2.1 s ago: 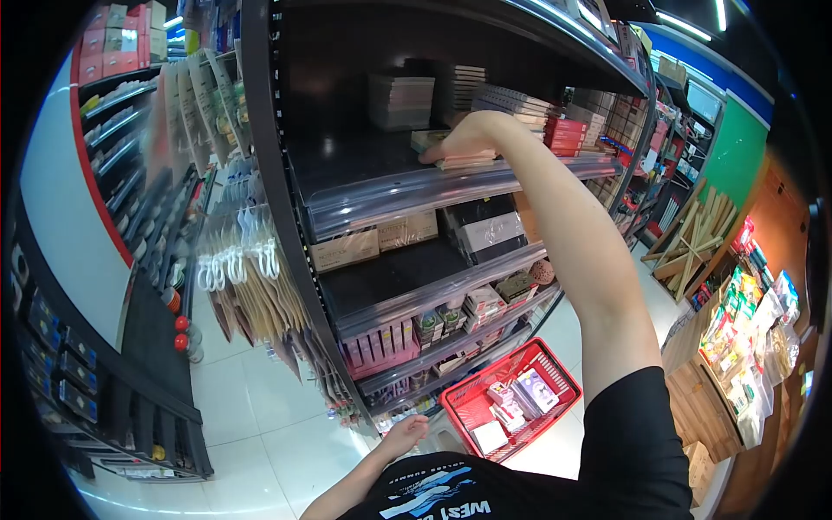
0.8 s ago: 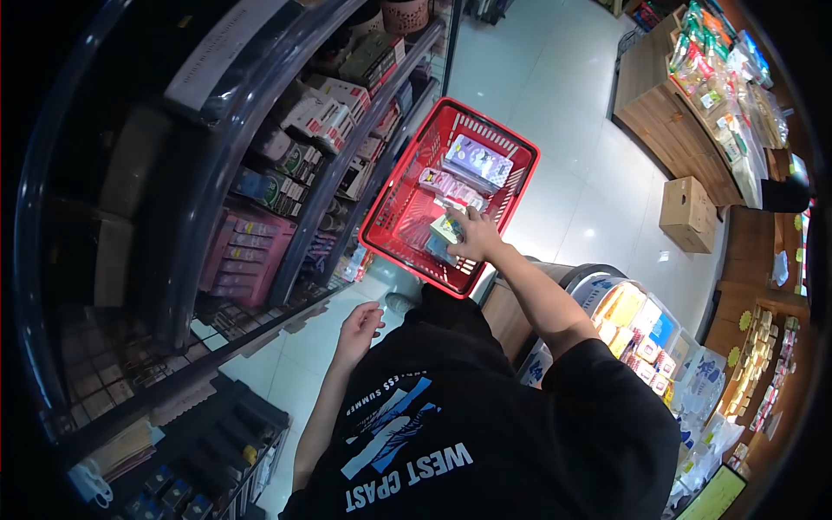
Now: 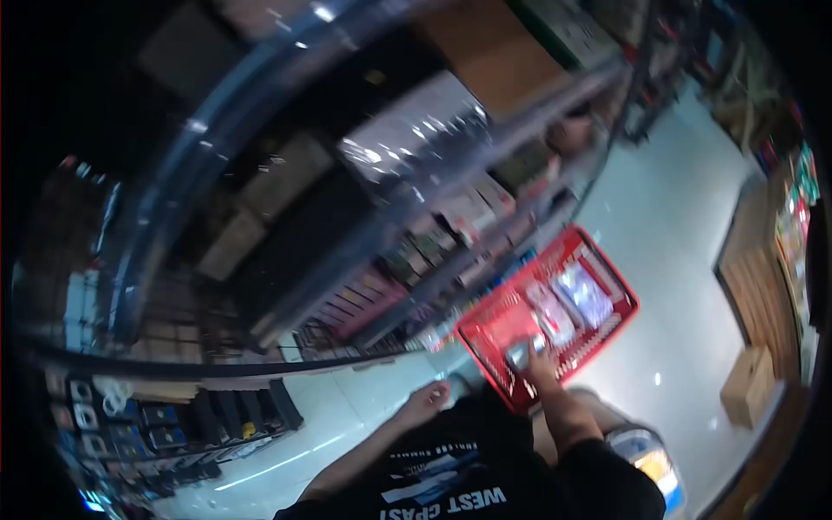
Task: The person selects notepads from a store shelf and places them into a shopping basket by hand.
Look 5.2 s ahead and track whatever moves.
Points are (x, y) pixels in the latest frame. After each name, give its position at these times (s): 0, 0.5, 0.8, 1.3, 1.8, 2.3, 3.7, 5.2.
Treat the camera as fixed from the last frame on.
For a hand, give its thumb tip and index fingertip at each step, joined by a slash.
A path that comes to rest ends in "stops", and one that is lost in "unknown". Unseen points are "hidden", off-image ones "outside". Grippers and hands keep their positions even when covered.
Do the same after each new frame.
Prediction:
blue notepad with pink stripe: (184, 25) (184, 25) (184, 25) (184, 25) (176, 36) (80, 195) (526, 318) (507, 331)
left hand: (443, 390)/(445, 381) (389, 379)/(394, 368) (209, 405)/(197, 398) (95, 267)/(84, 239) (65, 239)/(70, 203) unknown
right hand: (519, 373)/(532, 337) (510, 248)/(506, 239) (54, 161)/(69, 120) (108, 103)/(142, 25) (132, 77)/(170, 17) (90, 293)/(37, 201) (531, 316)/(538, 307) (524, 291)/(520, 288)

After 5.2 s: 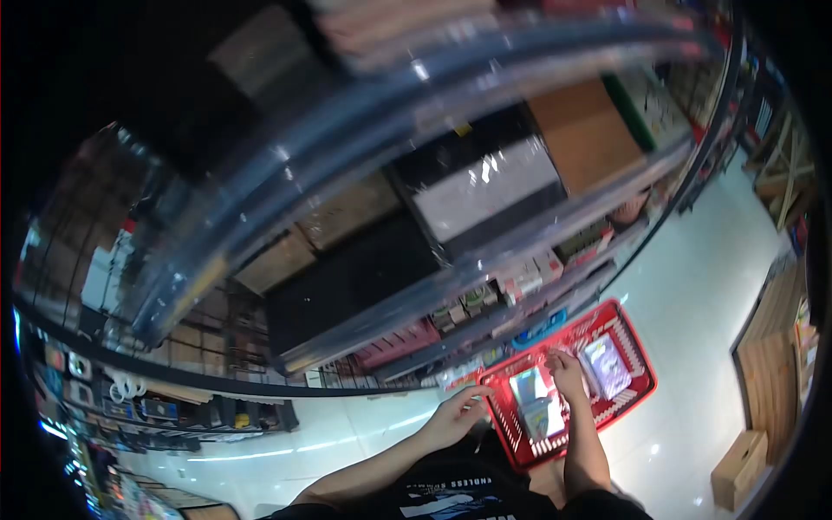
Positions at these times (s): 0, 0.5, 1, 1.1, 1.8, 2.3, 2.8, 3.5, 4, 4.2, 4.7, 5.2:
pink cartoon notepad stack: hidden (262, 32) (262, 32) (260, 37) (160, 56) (421, 405) (521, 411) (534, 381) (528, 386) stops
left hand: (485, 409)/(490, 392) (264, 409)/(244, 368) (242, 407)/(219, 369) (246, 406)/(224, 369) (239, 396)/(236, 348) (366, 422)/(386, 349) (511, 412)/(515, 388) (481, 427)/(477, 413) (481, 427)/(477, 409) (480, 427)/(477, 407) (449, 428)/(456, 398) (373, 430)/(378, 403)
right hand: (553, 356)/(549, 352) (67, 212)/(94, 126) (207, 82)/(231, 22) (223, 76)/(241, 15) (136, 90)/(176, 28) (427, 459)/(442, 409) (531, 414)/(530, 402) (534, 381)/(545, 375) (540, 392)/(544, 391) (543, 377)/(544, 373) (565, 359)/(538, 294) (174, 99)/(220, 24)

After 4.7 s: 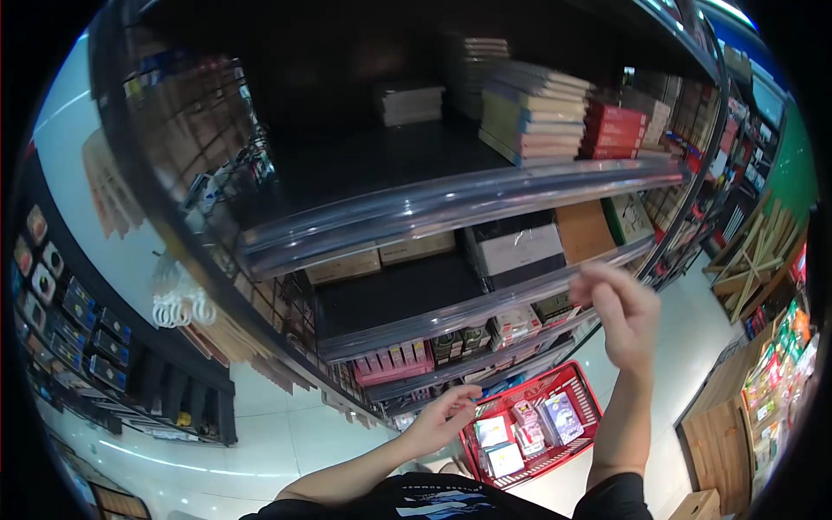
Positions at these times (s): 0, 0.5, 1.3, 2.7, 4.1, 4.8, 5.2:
pastel purple notepad stack: (410, 95) (410, 95) (405, 98) (379, 68) (503, 426) (491, 431) (493, 431)
left hand: (472, 413)/(478, 391) (412, 411)/(418, 388) (403, 413)/(409, 392) (419, 381)/(421, 350) (494, 422)/(478, 423) (458, 447)/(448, 441) (465, 445)/(460, 434)
right hand: (599, 290)/(588, 269) (363, 94)/(401, 60) (382, 105)/(410, 87) (382, 88)/(403, 55) (512, 427)/(518, 418) (499, 429)/(505, 424) (521, 402)/(520, 398)

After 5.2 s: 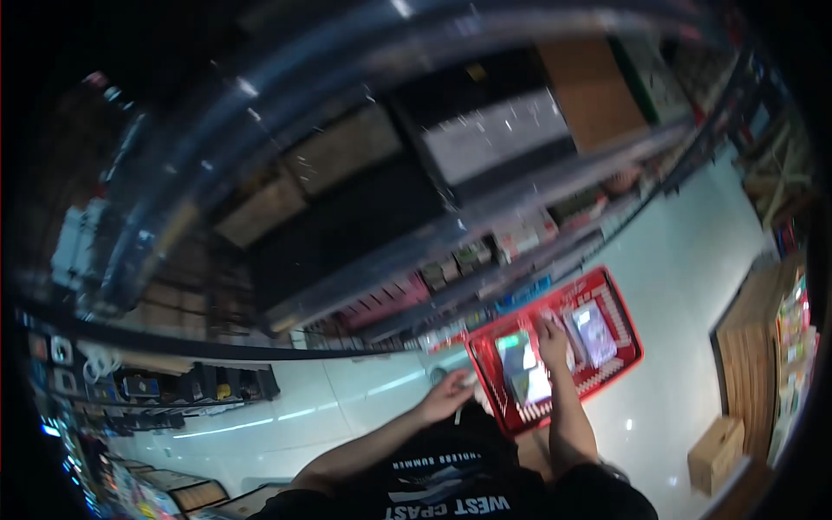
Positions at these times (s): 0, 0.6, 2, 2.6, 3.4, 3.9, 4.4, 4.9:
blue cartoon notepads: (203, 20) (203, 20) (188, 395) (504, 381) (521, 352) stops
left hand: (473, 389)/(470, 372) (448, 390)/(450, 358) (410, 403)/(412, 362) (491, 382)/(490, 362) (486, 390)/(487, 381) (471, 515)/(505, 452) (512, 450)/(517, 402) (506, 475)/(513, 435)
right hand: (541, 325)/(540, 318) (52, 141)/(105, 45) outside/(280, 106) (495, 416)/(528, 370) (528, 353)/(536, 344) (527, 356)/(536, 344) (513, 362)/(537, 341) (519, 357)/(538, 342)

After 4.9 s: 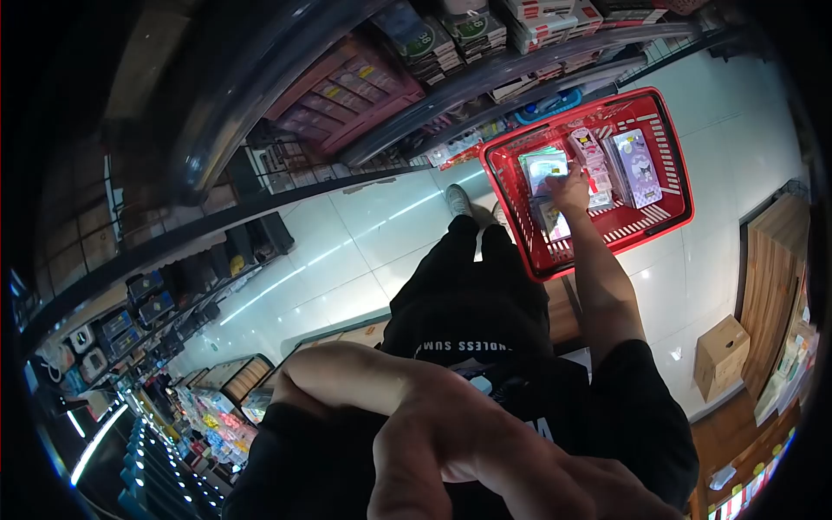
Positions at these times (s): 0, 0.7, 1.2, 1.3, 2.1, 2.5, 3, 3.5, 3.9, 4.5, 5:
blue cartoon notepads: (547, 172) (598, 149) (446, 74) outside hidden hidden hidden hidden hidden hidden hidden
pale pastel notepad: hidden (544, 176) (544, 176) (544, 176) (544, 176) (544, 176) (544, 176) (544, 176) (548, 172) (546, 168) (563, 162)
left hand: outside/(572, 470) outside (213, 445)/(169, 278) unknown
right hand: (549, 180)/(572, 164) (637, 173)/(628, 155) unknown

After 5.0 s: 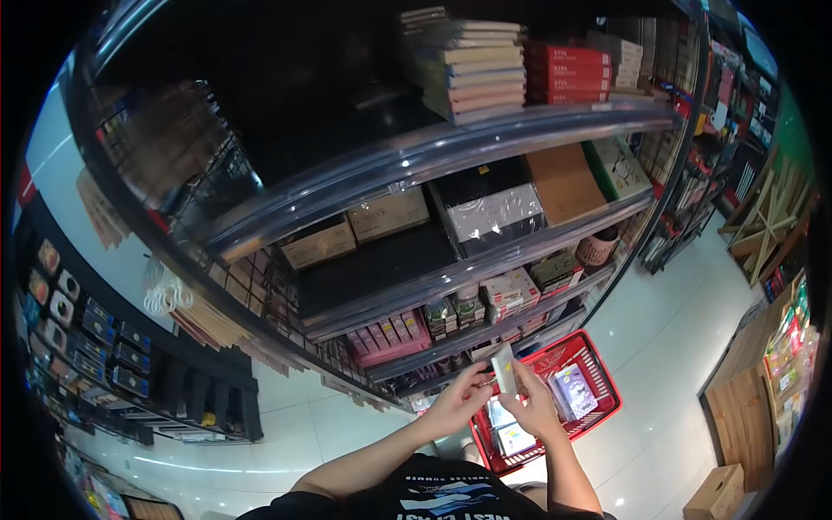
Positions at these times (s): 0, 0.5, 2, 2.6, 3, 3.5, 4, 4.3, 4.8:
pale pastel notepad: (504, 370) (398, 176) (347, 96) (362, 95) stops
light blue illustrated notepad: (502, 412) (502, 412) (502, 412) (502, 412) (502, 412) (505, 405) (504, 404) (508, 396) (473, 327)
left hand: (487, 393)/(487, 367) (400, 362)/(406, 331) (354, 351)/(350, 329) (352, 348)/(346, 332) (443, 404)/(443, 397) (461, 441)/(459, 437) (450, 442)/(450, 438) (467, 423)/(467, 406) (466, 370)/(463, 322)
right hand: (500, 399)/(516, 364) (387, 270)/(406, 145) (315, 118)/(357, 88) (294, 114)/(309, 101) (532, 361)/(531, 359) (501, 419)/(528, 403) (494, 417)/(519, 399) (497, 407)/(520, 390) (471, 379)/(494, 311)

